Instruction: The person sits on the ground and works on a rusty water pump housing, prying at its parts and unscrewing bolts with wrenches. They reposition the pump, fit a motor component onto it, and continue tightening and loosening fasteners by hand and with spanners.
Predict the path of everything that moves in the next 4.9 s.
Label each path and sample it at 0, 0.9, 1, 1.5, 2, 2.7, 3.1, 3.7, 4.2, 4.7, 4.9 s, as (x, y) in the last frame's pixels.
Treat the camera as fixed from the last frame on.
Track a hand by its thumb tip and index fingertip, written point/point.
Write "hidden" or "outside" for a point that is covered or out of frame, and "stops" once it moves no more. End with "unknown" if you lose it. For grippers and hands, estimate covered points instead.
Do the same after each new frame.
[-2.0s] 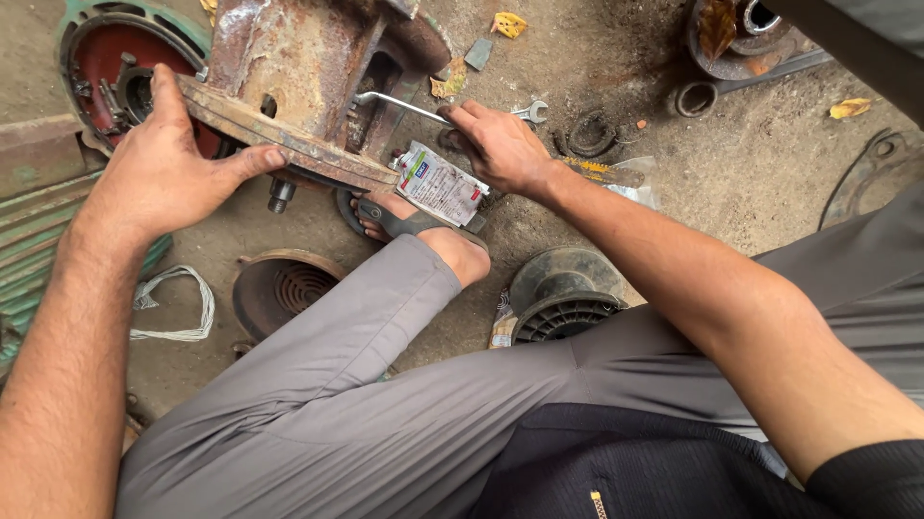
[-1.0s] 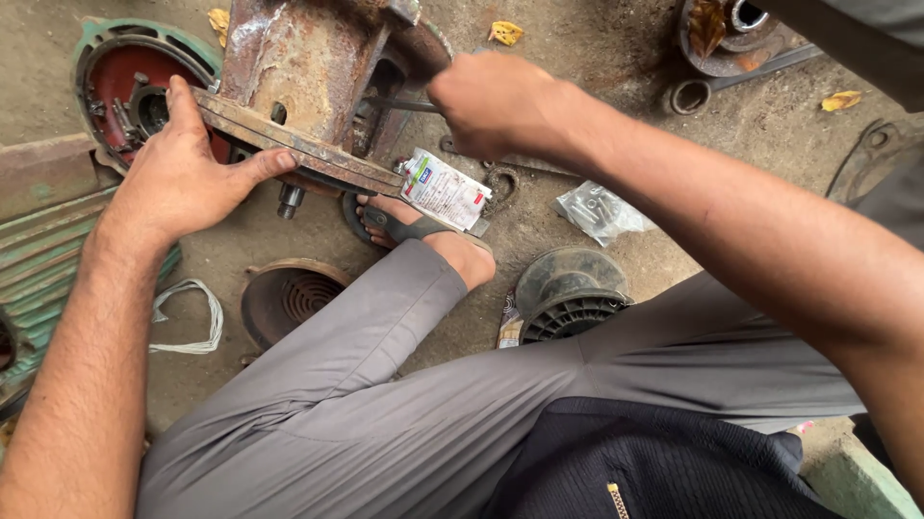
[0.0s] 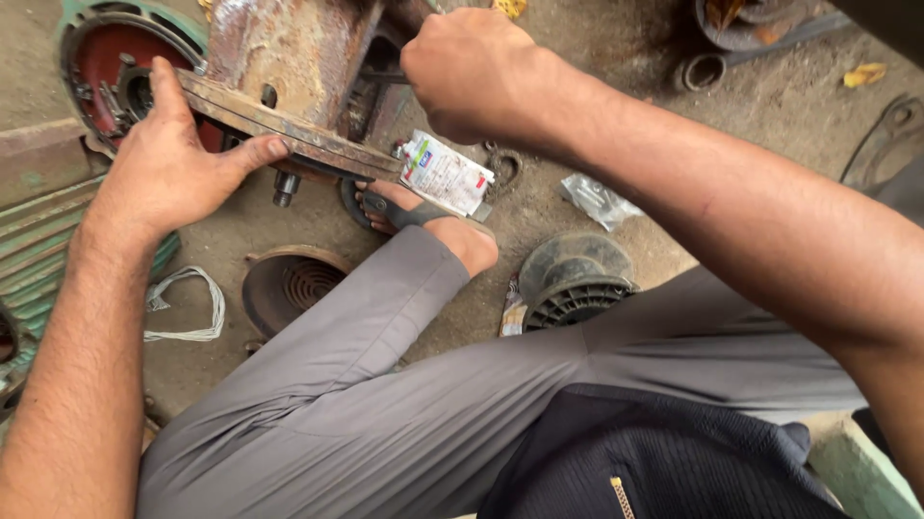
rusty pump housing with rotor: (300, 65) (317, 46) (318, 46) (319, 58) (300, 57) (298, 51) (309, 41) (330, 22) (320, 40) (294, 38) (299, 40)
long offset ring spanner: (397, 78) (441, 94) (441, 95) (447, 103) (420, 91) (371, 69) (443, 102) (447, 94) (446, 106) (360, 67) (393, 51)
left hand: (279, 156)/(141, 56) (287, 142)/(155, 36) (288, 141)/(158, 33) (291, 151)/(156, 50) (290, 155)/(150, 55) (282, 157)/(143, 66) (285, 149)/(148, 54) (298, 138)/(168, 37) (291, 153)/(150, 62) (280, 148)/(135, 51) (283, 144)/(139, 44)
right hand: (455, 98)/(455, 94) (480, 120)/(467, 92) (479, 121)/(465, 92) (505, 123)/(472, 98) (441, 86)/(447, 83) (436, 97)/(433, 92) (489, 126)/(469, 98) (488, 118)/(466, 88) (498, 127)/(475, 105) (444, 52)/(449, 52) (463, 65)/(464, 57)

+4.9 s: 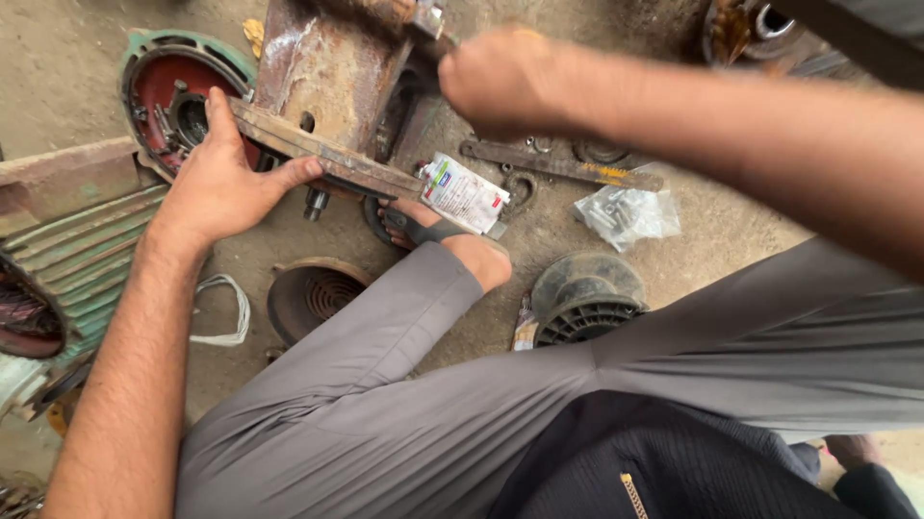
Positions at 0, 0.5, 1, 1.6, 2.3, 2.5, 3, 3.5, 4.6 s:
rusty pump housing with rotor: (339, 79) (357, 70) (356, 71) (338, 77) (351, 65) (344, 72) (341, 80) (346, 74) (340, 79)
long offset ring spanner: (422, 89) (462, 123) (463, 128) (436, 81) (466, 124) (464, 120) (471, 89) (470, 104) (459, 120)
left hand: (320, 169)/(202, 82) (316, 166)/(219, 82) (321, 167)/(216, 80) (315, 166)/(202, 85) (320, 165)/(215, 81) (318, 159)/(213, 77) (327, 163)/(207, 84) (326, 161)/(210, 78) (313, 158)/(228, 71)
right hand: (484, 102)/(485, 95) (495, 141)/(485, 121) (498, 152)/(478, 125) (497, 105)/(489, 84) (503, 142)/(491, 122) (511, 143)/(487, 116) (523, 117)/(514, 93) (518, 130)/(504, 103) (493, 144)/(475, 119)

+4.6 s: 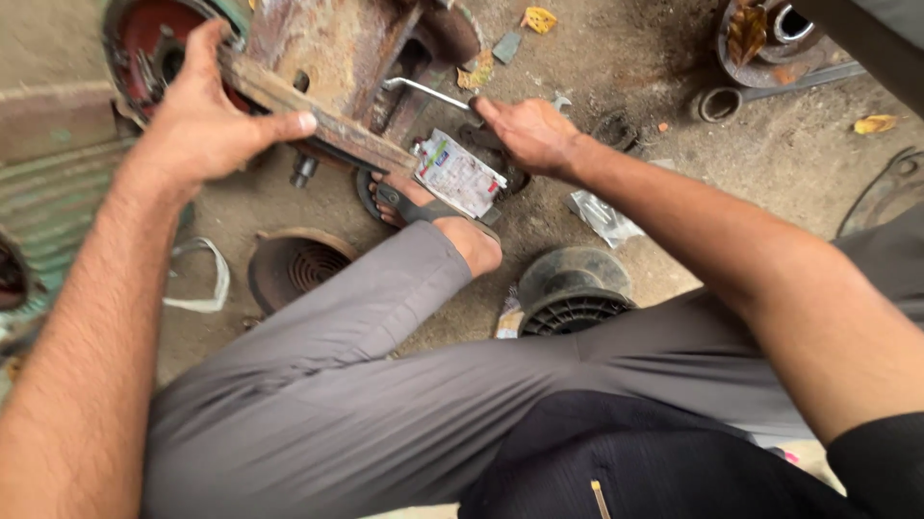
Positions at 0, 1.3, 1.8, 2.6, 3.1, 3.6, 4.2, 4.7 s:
rusty pump housing with rotor: (344, 50) (338, 54) (337, 48) (343, 56) (342, 50) (335, 67) (351, 60) (342, 51)
long offset ring spanner: (462, 105) (467, 110) (427, 80) (471, 117) (396, 87) (504, 118) (471, 118) (431, 90)
left hand: (309, 130)/(224, 29) (307, 133)/(222, 21) (305, 136)/(219, 23) (307, 143)/(230, 30) (309, 140)/(221, 29) (305, 137)/(242, 29) (307, 133)/(248, 25) (311, 136)/(229, 19)
right hand: (495, 133)/(478, 106) (497, 129)/(491, 109) (511, 109)/(502, 88) (498, 136)/(492, 119) (465, 102)/(464, 88) (544, 154)/(532, 115) (490, 143)/(488, 119) (504, 116)/(483, 76)

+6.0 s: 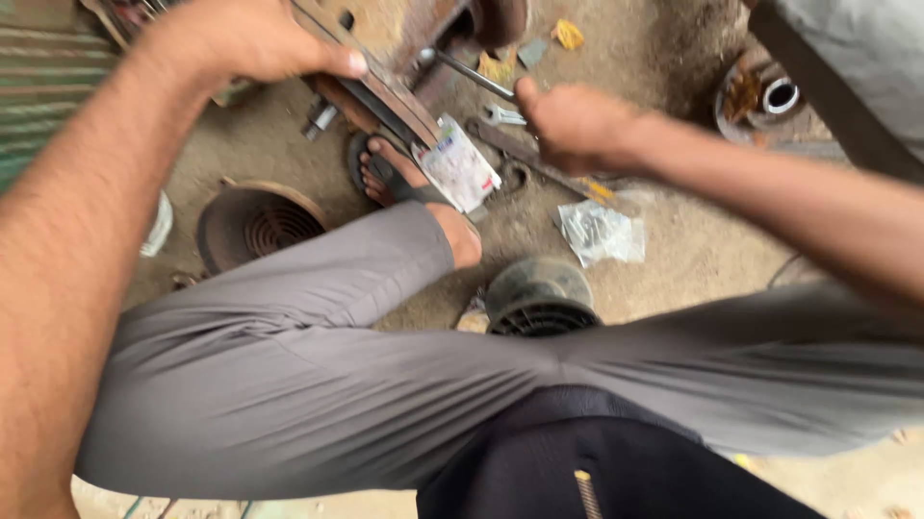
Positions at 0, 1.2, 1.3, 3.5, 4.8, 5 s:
rusty pump housing with rotor: (404, 29) outside outside outside outside outside
long offset ring spanner: (500, 91) outside outside hidden outside outside
left hand: (355, 62)/(327, 49) (379, 4)/outside outside unknown
right hand: (540, 124)/(534, 102) outside outside outside outside outside

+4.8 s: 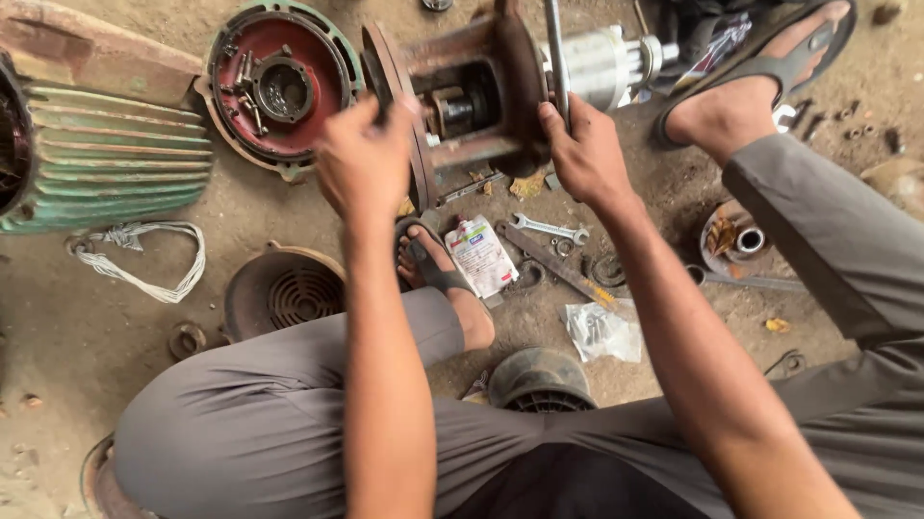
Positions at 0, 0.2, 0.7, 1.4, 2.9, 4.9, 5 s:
rusty pump housing with rotor: (484, 101) (478, 81) (484, 123) (493, 128) (496, 116) (506, 124) (506, 128)
long offset ring spanner: (556, 58) (555, 42) (562, 134) (518, 201) (558, 170) hidden (545, 97)
left hand: (408, 99)/(376, 102) (400, 43)/(367, 72) (430, 46)/(412, 37) (428, 61)/(430, 54) (429, 61)/(437, 57) (482, 75)/(447, 89) (479, 75)/(450, 89)
right hand: (546, 104)/(550, 105) (540, 92)/(556, 96) (547, 170)/(551, 171) (532, 234)/(534, 219) (546, 139)/(542, 162) unknown

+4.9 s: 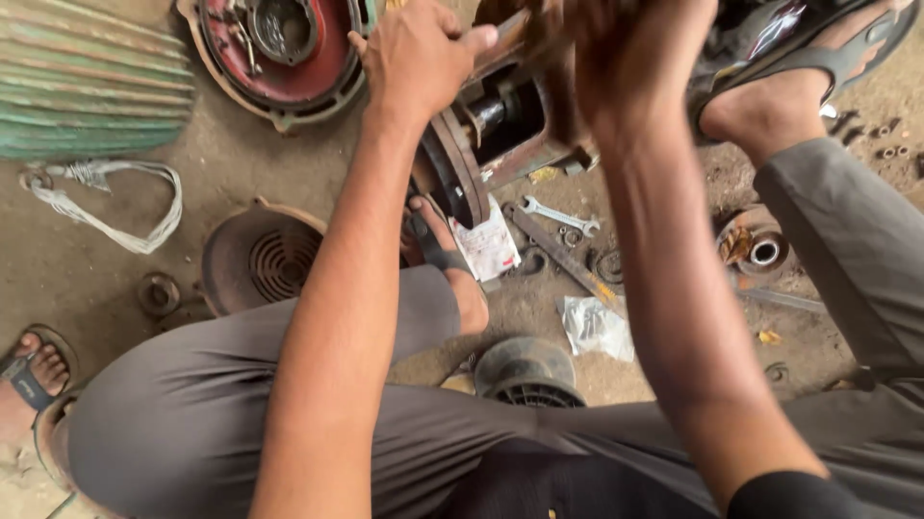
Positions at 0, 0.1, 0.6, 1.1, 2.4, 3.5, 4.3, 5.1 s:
rusty pump housing with rotor: (513, 98) (512, 102) (519, 101) (525, 102) (524, 107) (486, 105) (498, 106) (510, 97)
long offset ring spanner: hidden (562, 73) (601, 132) (611, 160) (586, 54) hidden (499, 112) (577, 111)
left hand: (493, 39)/(453, 51) (489, 39)/(456, 51) (493, 36)/(469, 58) (490, 41)/(469, 50) (452, 20)/(465, 78) (491, 47)/(476, 38) (508, 5)/(477, 5) outside

